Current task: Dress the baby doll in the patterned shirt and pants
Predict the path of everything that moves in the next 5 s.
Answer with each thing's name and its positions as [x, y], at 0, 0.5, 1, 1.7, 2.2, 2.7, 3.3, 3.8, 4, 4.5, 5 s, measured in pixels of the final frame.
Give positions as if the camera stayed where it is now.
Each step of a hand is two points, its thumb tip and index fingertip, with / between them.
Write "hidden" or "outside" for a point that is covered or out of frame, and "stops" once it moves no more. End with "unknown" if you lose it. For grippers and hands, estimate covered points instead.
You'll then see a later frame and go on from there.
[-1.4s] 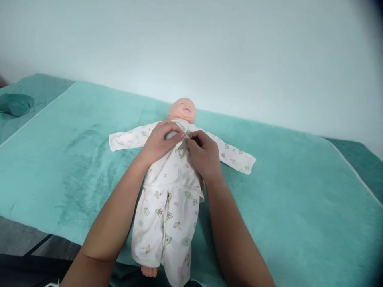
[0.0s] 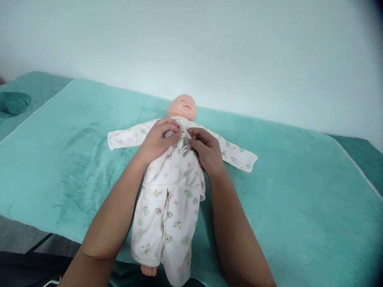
left hand: [180, 134]/[180, 137] [183, 136]/[180, 138] [184, 137]/[180, 141] [178, 135]/[184, 132] [176, 138]/[178, 143] [178, 154]/[175, 155] [177, 152]/[178, 151] [180, 154]/[181, 156] [181, 154]/[181, 156] [183, 151]/[179, 151] [184, 155]/[180, 151]
right hand: [190, 142]/[185, 134] [186, 144]/[184, 134] [183, 148]/[182, 136] [189, 137]/[189, 132] [186, 157]/[185, 157] [179, 156]/[187, 163] [195, 156]/[194, 147] [185, 158]/[190, 152] [190, 152]/[200, 159] [183, 152]/[185, 158] [183, 154]/[184, 153]

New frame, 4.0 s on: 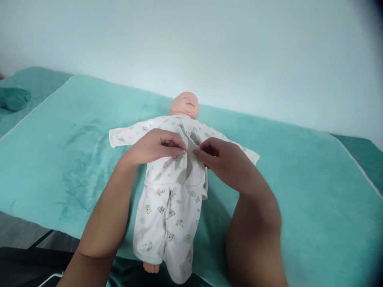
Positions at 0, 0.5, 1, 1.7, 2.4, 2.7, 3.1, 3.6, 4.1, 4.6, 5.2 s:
white patterned baby shirt: [179, 153] [179, 154] [180, 153] [181, 153] [181, 154] [182, 154] [180, 158] [179, 159] [180, 158] [181, 156] [184, 163]
left hand: [184, 152]/[185, 154] [186, 149]/[183, 149] [188, 153]/[183, 150] [184, 150]/[179, 144] [183, 150]/[182, 144] [158, 161]/[160, 154] [144, 192]/[148, 181] [141, 185]/[145, 182] [144, 186]/[145, 184] [143, 185]/[145, 182] [139, 187]/[139, 188]
right hand: [194, 150]/[203, 158] [187, 150]/[189, 157] [187, 153]/[188, 151] [181, 161]/[189, 151] [185, 154]/[187, 152] [201, 167]/[201, 164] [195, 211]/[199, 195] [192, 190]/[186, 186] [178, 187]/[177, 177] [177, 183]/[168, 176] [183, 202]/[172, 204]

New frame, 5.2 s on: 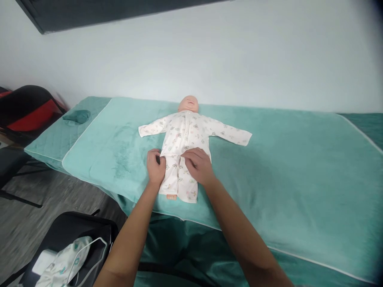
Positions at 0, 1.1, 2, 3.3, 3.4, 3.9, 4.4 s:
left hand: [161, 157]/[161, 156] [149, 137]/[145, 129] [137, 136]/[138, 127] [170, 196]/[174, 192] [169, 196]/[174, 196] [168, 198]/[174, 200] [160, 200]/[166, 200]
right hand: [189, 157]/[181, 158] [234, 136]/[235, 134] [225, 142]/[227, 133] [206, 203]/[210, 211] [205, 204]/[208, 213] [180, 200]/[180, 192] [178, 204]/[173, 202]

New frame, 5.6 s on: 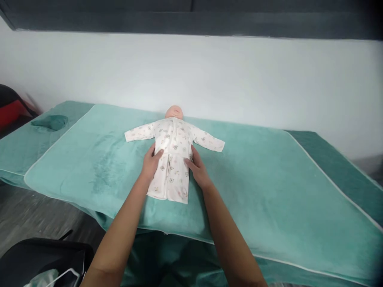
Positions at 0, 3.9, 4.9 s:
crumpled white garment with teal print: [41, 280] [228, 153] [234, 162]
left hand: [163, 150]/[160, 141] [156, 269]/[167, 248] [165, 130]/[169, 123]
right hand: [186, 159]/[190, 145] [233, 155]/[242, 135] [183, 129]/[183, 122]

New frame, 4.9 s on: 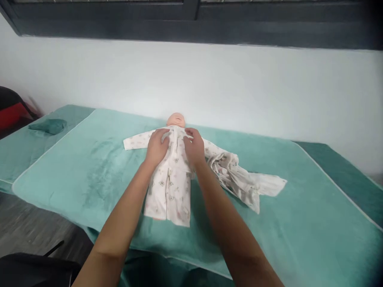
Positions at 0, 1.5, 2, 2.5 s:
left hand: [166, 139]/[170, 132] [174, 131]/[178, 130] [177, 132]/[179, 134] [177, 129]/[178, 135]
right hand: [186, 139]/[185, 131] [183, 125]/[182, 128] [180, 126]/[178, 129] [178, 125]/[176, 129]

